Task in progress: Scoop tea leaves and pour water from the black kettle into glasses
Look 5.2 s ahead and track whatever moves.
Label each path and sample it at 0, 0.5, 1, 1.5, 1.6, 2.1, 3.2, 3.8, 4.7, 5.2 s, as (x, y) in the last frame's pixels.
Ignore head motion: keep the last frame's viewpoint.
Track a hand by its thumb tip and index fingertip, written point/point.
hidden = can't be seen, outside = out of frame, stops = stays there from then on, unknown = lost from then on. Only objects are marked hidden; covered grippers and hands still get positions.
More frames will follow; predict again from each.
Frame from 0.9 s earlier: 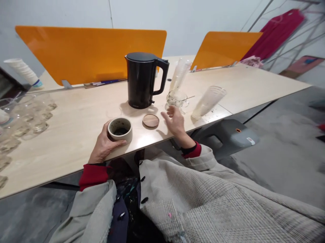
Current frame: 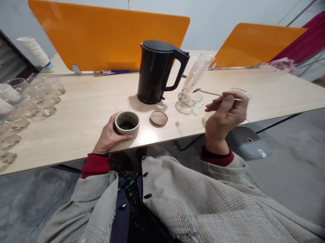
beige ceramic tea jar: (127, 126) (128, 125) (127, 125) (128, 125) (128, 125) (128, 126) (126, 125) (127, 126) (122, 129) (121, 129)
round wooden lid: (158, 119) (158, 119) (158, 119) (158, 119) (158, 119) (158, 119) (158, 119) (156, 119) (123, 123) (122, 123)
long gold spoon: (216, 95) (138, 117) (135, 119) (140, 110) (140, 108) (139, 92) (190, 101) stops
right hand: (230, 95)/(219, 95) (142, 112)/(141, 116) (134, 108)/(140, 119) (149, 94)/(149, 104) (151, 93)/(150, 103) (148, 86)/(143, 92) (198, 92)/(194, 97) (153, 120)/(157, 109) (114, 133)/(117, 116) (113, 133)/(113, 115)

